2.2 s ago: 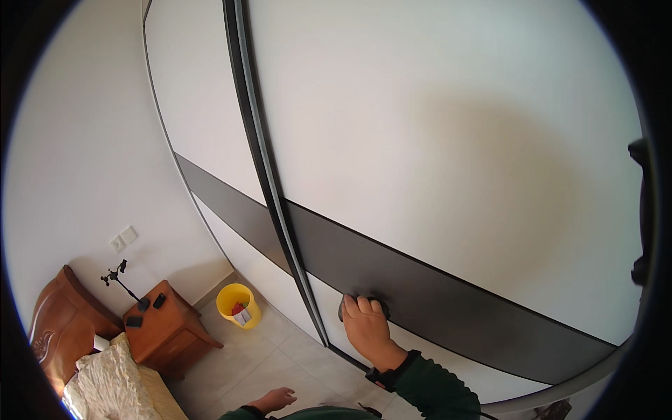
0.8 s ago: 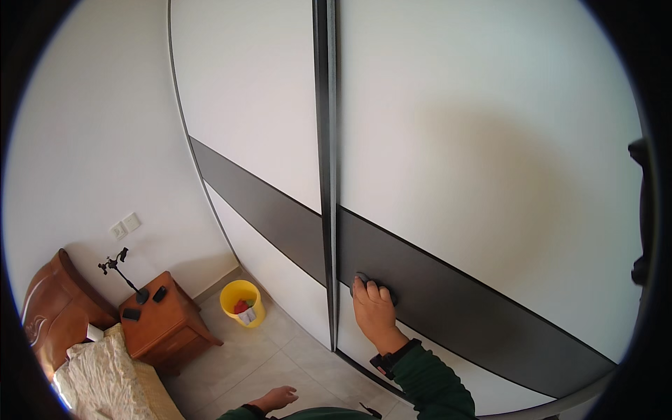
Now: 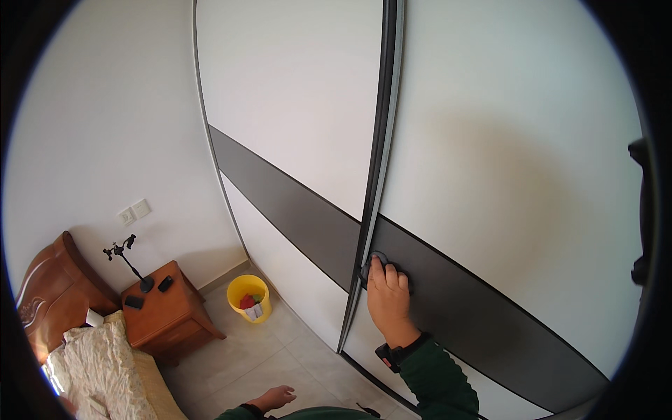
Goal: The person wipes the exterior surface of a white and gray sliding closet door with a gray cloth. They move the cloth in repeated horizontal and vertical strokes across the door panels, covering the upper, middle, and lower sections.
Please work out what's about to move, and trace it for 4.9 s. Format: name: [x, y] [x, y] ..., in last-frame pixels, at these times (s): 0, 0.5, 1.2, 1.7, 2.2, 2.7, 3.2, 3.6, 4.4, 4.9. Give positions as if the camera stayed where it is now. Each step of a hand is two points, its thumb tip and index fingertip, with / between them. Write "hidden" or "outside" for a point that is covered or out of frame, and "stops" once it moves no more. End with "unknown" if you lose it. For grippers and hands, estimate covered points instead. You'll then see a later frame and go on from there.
gray and green cloth: [379, 269] [341, 365] [306, 323] [307, 315] [269, 305] [293, 269] [343, 259] [328, 236] [312, 250] [311, 227]
left hand: [296, 397]/[292, 392] [282, 392]/[280, 388] [287, 313]/[308, 313] [287, 327]/[293, 321] [258, 311]/[266, 303] [293, 278]/[296, 262] [341, 277]/[349, 275] [325, 255]/[333, 251] [306, 263]/[312, 263] [311, 241]/[315, 238]
right hand: [373, 278]/[374, 268] [345, 362]/[340, 356] [312, 321]/[303, 311] [321, 307]/[308, 306] [269, 315]/[269, 310] [329, 357]/[328, 360] outside outside [345, 419]/[346, 416] [343, 417]/[343, 415]

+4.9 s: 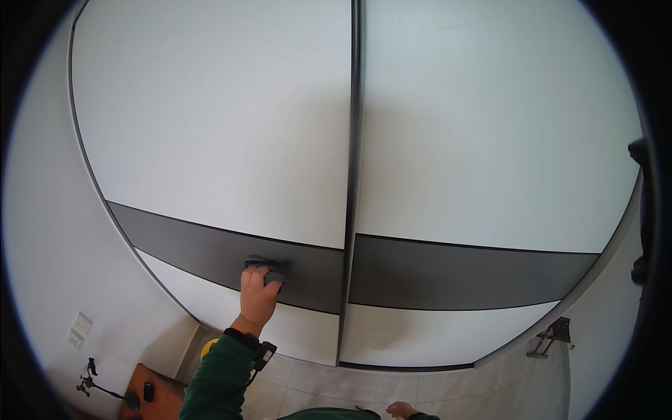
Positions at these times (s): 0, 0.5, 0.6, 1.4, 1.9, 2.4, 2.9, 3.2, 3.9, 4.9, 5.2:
gray and green cloth: [269, 272] [197, 233] [197, 215] [178, 233] [240, 291] [184, 222] [222, 301] [159, 218] [203, 310] [155, 256] [175, 239]
left hand: [276, 285]/[279, 282] [203, 247]/[204, 239] [205, 234]/[206, 222] [185, 251]/[183, 239] [241, 303]/[248, 296] [186, 237]/[187, 228] [221, 309]/[227, 304] [165, 233]/[164, 222] [202, 316]/[206, 309] [158, 267]/[154, 256] [182, 253]/[181, 247]
right hand: [386, 412]/[384, 410] [385, 410]/[385, 412] [384, 411]/[385, 412] [380, 409]/[379, 407] [378, 408]/[377, 408] [370, 409]/[373, 410] [367, 404]/[369, 405] [361, 403]/[362, 403] [351, 401]/[353, 401] [328, 377]/[328, 377] [302, 384]/[304, 386]

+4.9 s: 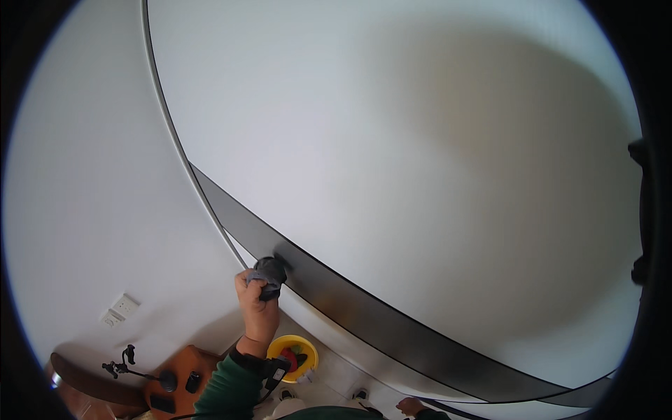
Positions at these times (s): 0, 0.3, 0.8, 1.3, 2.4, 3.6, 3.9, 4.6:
gray and green cloth: [269, 276] [325, 279] [300, 291] [305, 283] [291, 292] [228, 222] [260, 232] [223, 198]
left hand: [268, 290]/[268, 280] [334, 305]/[339, 303] [295, 311]/[303, 308] [306, 306]/[312, 303] [285, 304]/[294, 302] [232, 238]/[229, 229] [265, 245]/[267, 241] [225, 216]/[224, 205]
right hand: [396, 408]/[395, 408] [368, 410]/[369, 412] [370, 415]/[371, 419] [360, 407]/[362, 404] [362, 410]/[363, 411] [357, 404]/[362, 393] [358, 395]/[363, 389] [356, 401]/[360, 393]

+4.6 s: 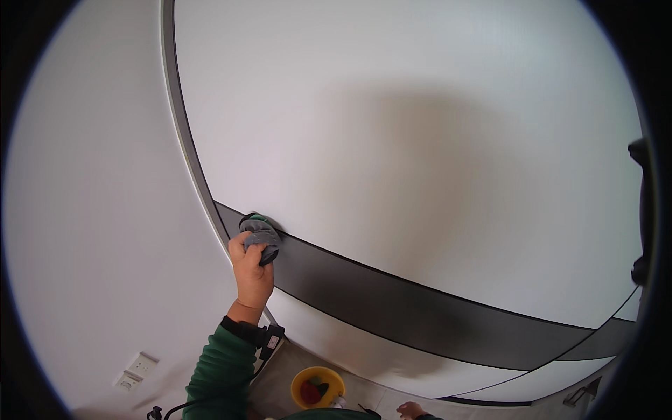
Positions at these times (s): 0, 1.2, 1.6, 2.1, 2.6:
gray and green cloth: [260, 237] [263, 249] [274, 265] [234, 258] [269, 276]
left hand: [264, 257]/[265, 245] [266, 263]/[269, 253] [280, 276]/[284, 273] [235, 270]/[236, 261] [276, 289]/[280, 284]
right hand: [391, 417]/[392, 409] [378, 390]/[378, 389] [382, 388]/[385, 383] [387, 384]/[388, 385] [386, 397]/[385, 393]

